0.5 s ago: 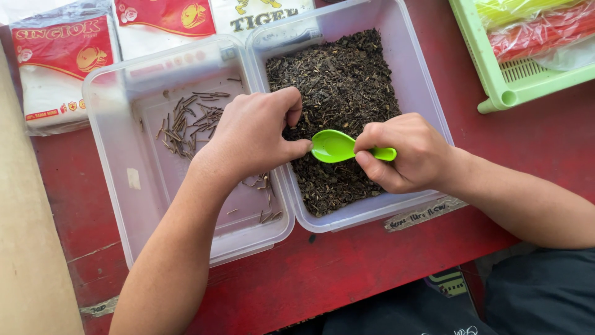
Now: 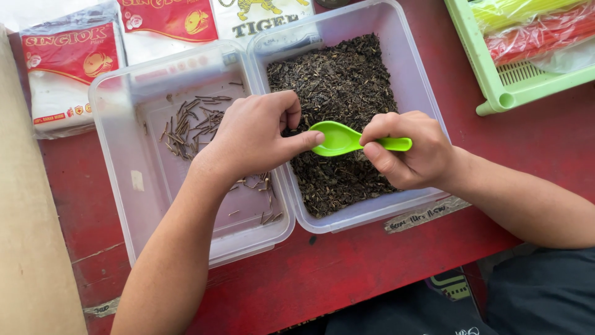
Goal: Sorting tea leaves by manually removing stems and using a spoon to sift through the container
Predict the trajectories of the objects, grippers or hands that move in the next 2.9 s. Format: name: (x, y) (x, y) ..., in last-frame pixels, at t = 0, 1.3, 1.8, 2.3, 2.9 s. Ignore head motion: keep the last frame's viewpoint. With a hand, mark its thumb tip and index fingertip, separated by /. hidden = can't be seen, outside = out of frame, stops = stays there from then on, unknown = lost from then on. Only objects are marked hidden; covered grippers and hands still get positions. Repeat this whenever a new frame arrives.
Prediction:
green plastic spoon: (350, 140) (349, 127) stops
left hand: (319, 138)/(289, 129) (303, 119)/(294, 132) (294, 129)/(299, 131) (293, 127)/(297, 127) (295, 121)/(296, 126)
right hand: (368, 141)/(359, 143) (369, 138)/(361, 137) (372, 134)/(365, 130) (371, 135)/(362, 132) (369, 133)/(360, 129)

